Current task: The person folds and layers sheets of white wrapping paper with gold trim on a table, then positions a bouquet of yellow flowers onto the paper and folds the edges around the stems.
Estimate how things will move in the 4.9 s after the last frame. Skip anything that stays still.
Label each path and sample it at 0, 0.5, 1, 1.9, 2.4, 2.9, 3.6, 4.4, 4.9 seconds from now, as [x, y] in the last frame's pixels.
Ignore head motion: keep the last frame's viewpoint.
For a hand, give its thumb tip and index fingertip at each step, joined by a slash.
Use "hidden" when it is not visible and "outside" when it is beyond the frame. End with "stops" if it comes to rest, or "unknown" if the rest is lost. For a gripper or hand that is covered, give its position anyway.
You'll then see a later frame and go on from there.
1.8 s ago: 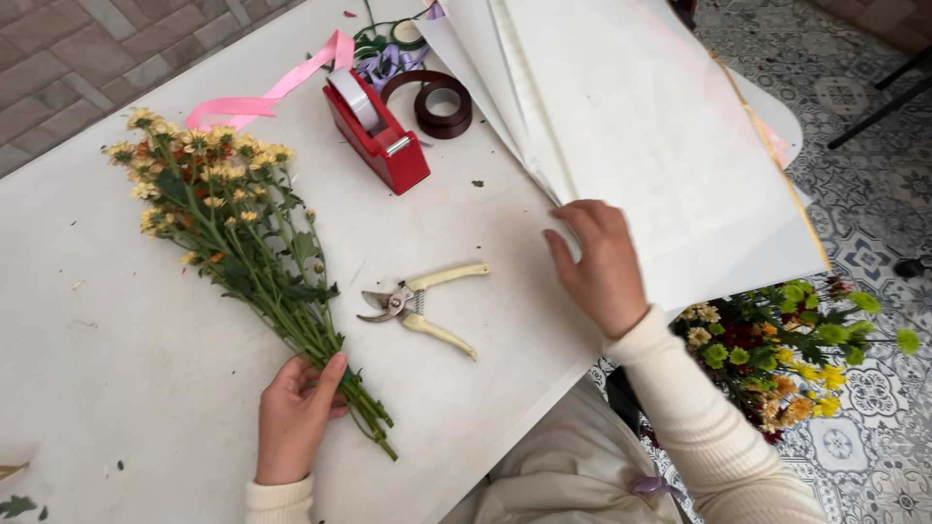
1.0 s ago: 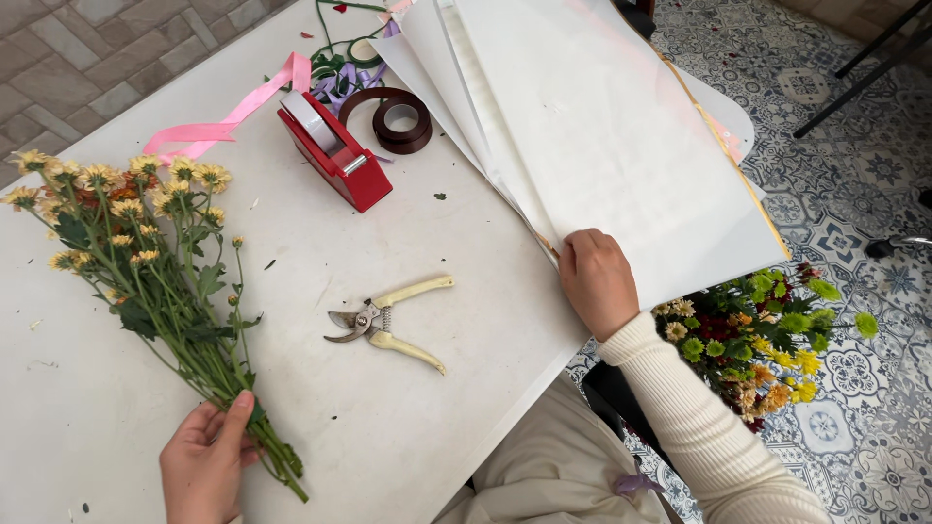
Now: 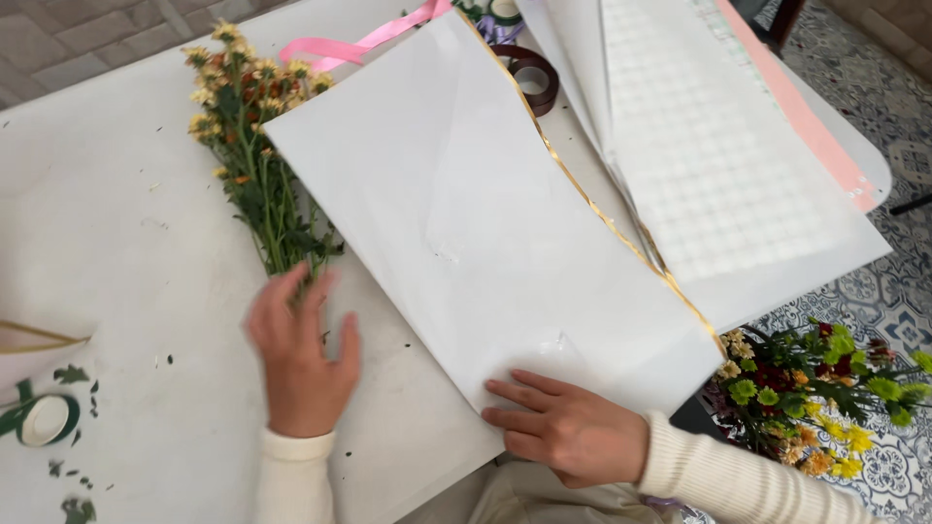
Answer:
white wrapping sheet with gold trim: [495, 240] [481, 247] [482, 236] [464, 238] [478, 208] [463, 232] [488, 258] [464, 340] [453, 348]
left hand: [345, 316]/[333, 277] [395, 337]/[408, 337] [441, 326]/[462, 298] [426, 320]/[427, 318] [401, 308]/[400, 316] [393, 316]/[389, 316] [435, 351]/[441, 339] [291, 381]/[332, 339] [301, 328]/[283, 308]
right hand: [535, 438]/[519, 437] [624, 405]/[583, 398] [614, 385]/[602, 343] unknown

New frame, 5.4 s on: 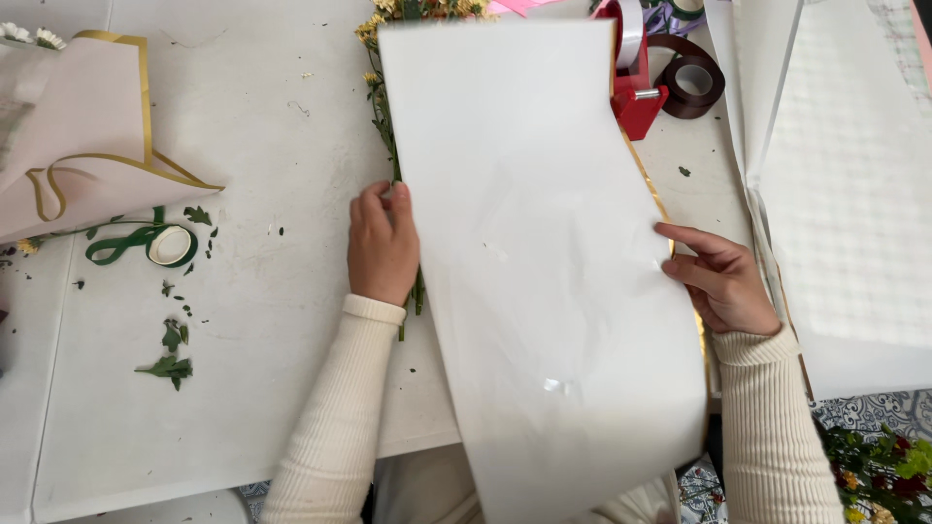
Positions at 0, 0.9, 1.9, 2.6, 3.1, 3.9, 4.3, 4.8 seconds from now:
bouquet of yellow flowers: [382, 124] [260, 102] [407, 129] [424, 115] [443, 106] [451, 96] [452, 91] [447, 105]
white wrapping sheet with gold trim: [546, 269] [516, 271] [490, 268] [490, 268] [478, 257] stops
pruning shears with cream handles: hidden hidden [617, 197] [642, 180] stops
left hand: [402, 191]/[395, 190] [350, 194]/[335, 199] [459, 238]/[450, 240] [487, 253]/[472, 234] [382, 229]/[353, 216] [380, 212]/[367, 184] [379, 212]/[366, 186] [387, 240]/[374, 242]
right hand: [666, 266]/[660, 228] [636, 261]/[642, 228] [575, 226]/[577, 200] [528, 215]/[531, 182] [494, 250]/[494, 204] [519, 226]/[514, 181] [517, 225]/[506, 180] [505, 231]/[513, 178]

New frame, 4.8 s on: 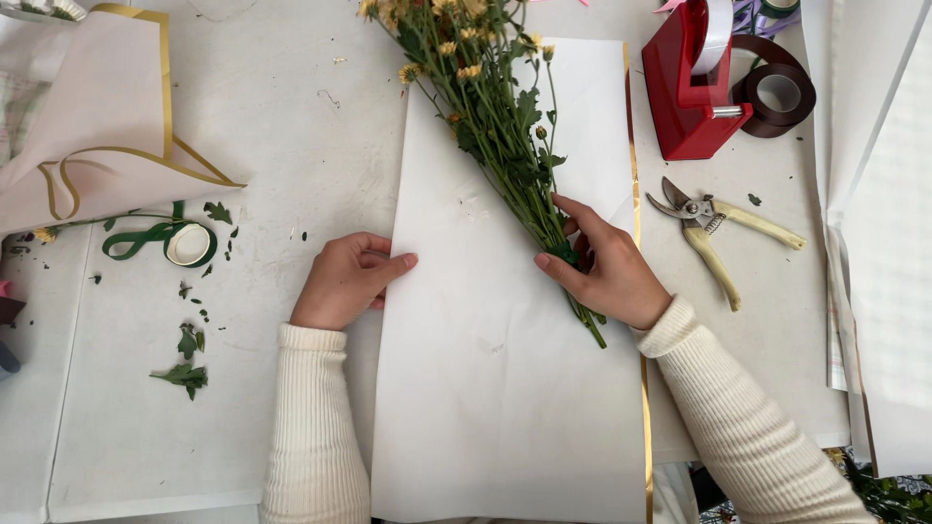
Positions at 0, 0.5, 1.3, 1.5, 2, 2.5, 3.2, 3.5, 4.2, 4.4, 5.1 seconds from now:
bouquet of yellow flowers: [499, 134] [494, 131] [482, 103] [480, 105] [489, 135] [507, 121] [489, 126] [489, 127] [490, 128] [487, 131] [525, 111]
white wrapping sheet with gold trim: [513, 284] [513, 285] [599, 256] [595, 257] [543, 287] [541, 288] [545, 295] [558, 293] [559, 293] [551, 294] [526, 280]
left hand: [414, 259]/[399, 256] [415, 249]/[416, 262] [530, 199]/[542, 201] [514, 208]/[522, 197] [458, 203]/[466, 170] [455, 234]/[460, 235] [479, 223]/[492, 227] [495, 223]/[510, 221] [473, 217]/[471, 200] [439, 197]/[422, 182] [433, 213]/[428, 205]
right hand: [544, 260]/[558, 199] [553, 251]/[554, 210] [557, 248]/[568, 213] [553, 249]/[560, 204] [552, 252]/[552, 208] [557, 234]/[562, 205] [546, 251]/[546, 224] [554, 251]/[549, 225] [554, 248]/[552, 221] [543, 263]/[554, 216] [573, 241]/[573, 205]

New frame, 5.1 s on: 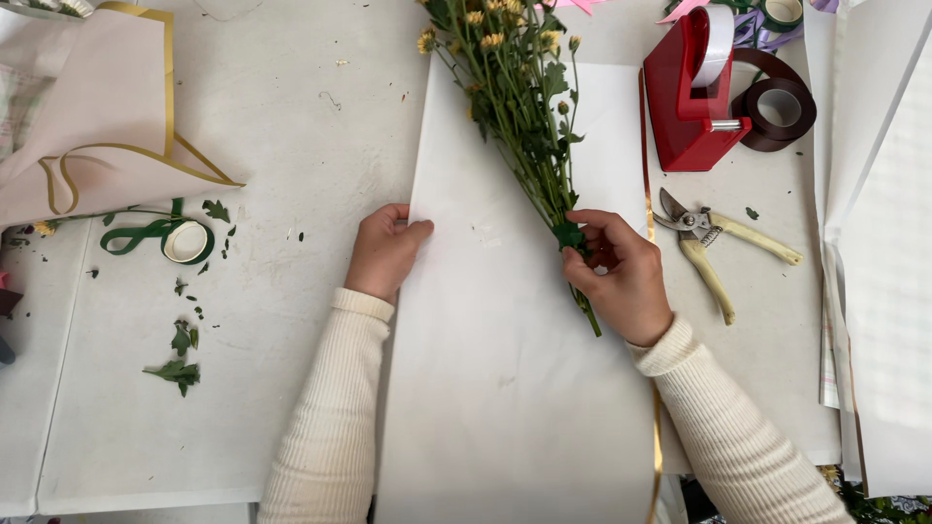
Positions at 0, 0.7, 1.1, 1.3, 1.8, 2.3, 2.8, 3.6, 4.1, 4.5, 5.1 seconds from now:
bouquet of yellow flowers: [527, 124] [551, 111] [544, 119] [548, 119] [581, 111] [619, 96] stops
white wrapping sheet with gold trim: [524, 291] [512, 290] [516, 290] [520, 291] [525, 292] [464, 264] [468, 277] [444, 270] [465, 269] [463, 251] [466, 273]
left hand: [432, 222]/[428, 213] [414, 224]/[403, 205] [421, 262]/[400, 235] [432, 268]/[424, 248] [446, 274]/[452, 252] [336, 244]/[331, 232] [357, 269]/[349, 263] [344, 278]/[346, 272] [347, 279]/[345, 276] [350, 272]/[345, 271] [344, 243]/[326, 236]
right hand: [571, 254]/[572, 219] [591, 242]/[588, 220] [579, 244]/[581, 223] [580, 242]/[583, 224] [592, 233]/[603, 219] [626, 223]/[632, 203] [525, 291]/[514, 268] [475, 24]/outside [460, 35]/[457, 24] [492, 13]/outside [502, 190]/[511, 152]

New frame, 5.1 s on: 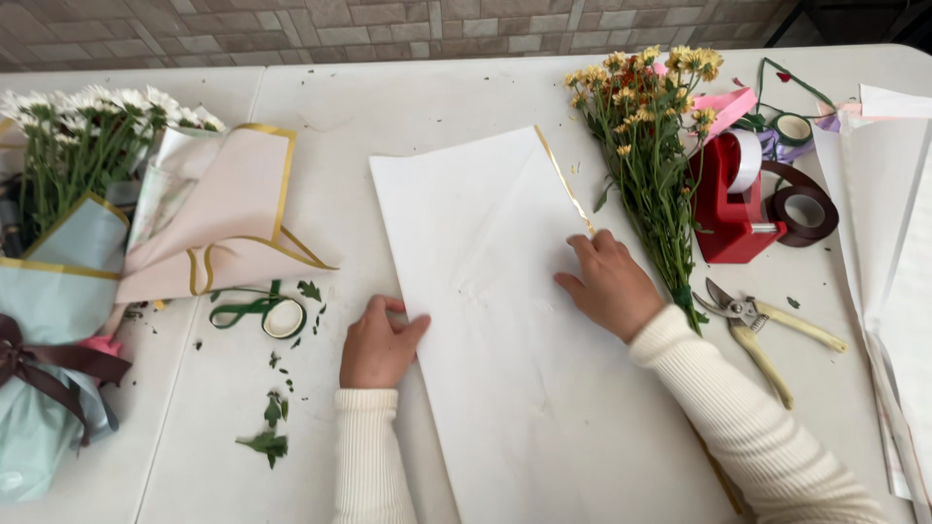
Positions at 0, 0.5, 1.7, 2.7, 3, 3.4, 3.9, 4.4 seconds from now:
white wrapping sheet with gold trim: [532, 349] [537, 337] [550, 321] [560, 335] [557, 334] [557, 332] [556, 327] [555, 322]
left hand: [424, 320]/[403, 312] [427, 323]/[419, 282] [461, 314]/[471, 316] [486, 305]/[476, 274] [489, 309]/[486, 273] [476, 324]/[498, 293] [482, 306]/[478, 290] [486, 298]/[458, 261]
right hand: [563, 276]/[569, 242] [558, 386]/[543, 352] [539, 423]/[516, 389] [549, 425]/[534, 386] [545, 413]/[533, 389] [562, 391]/[548, 362] [573, 383]/[561, 361] [558, 447]/[544, 387]

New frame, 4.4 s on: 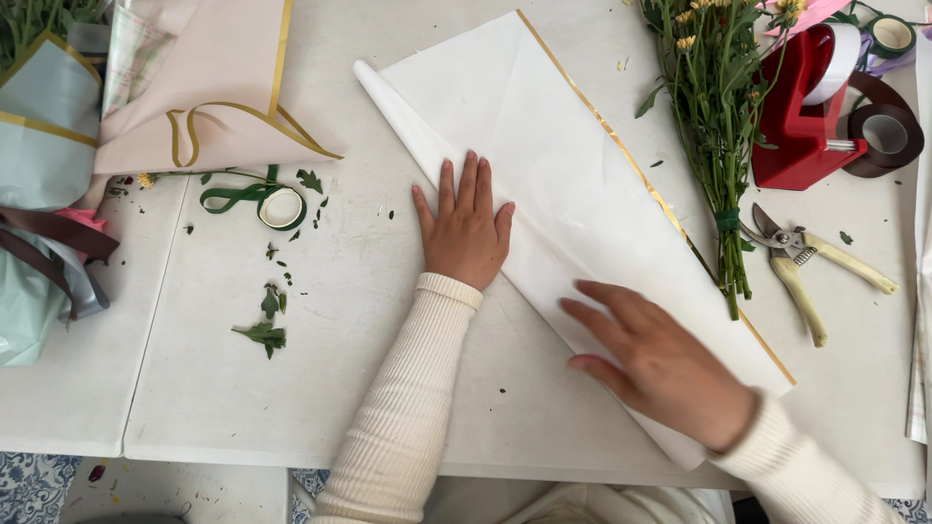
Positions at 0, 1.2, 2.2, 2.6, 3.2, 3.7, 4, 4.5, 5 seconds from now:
white wrapping sheet with gold trim: [582, 237] [591, 244] [547, 269] [565, 274] [536, 260] [524, 269] [521, 275] stops
left hand: [509, 206]/[481, 161] [571, 244]/[572, 208] [540, 267]/[538, 223] [559, 276]/[572, 244] [611, 243]/[576, 176] [557, 264]/[562, 189] [544, 260]/[558, 191] [544, 244]/[559, 203] [552, 248]/[557, 208]
right hand: [576, 363]/[568, 301] [632, 273]/[680, 226] [638, 279]/[675, 259] [640, 270]/[646, 264] [591, 288]/[586, 269] [603, 214]/[588, 193] [602, 171]/[543, 140] [603, 152]/[586, 149] [589, 137]/[586, 137]

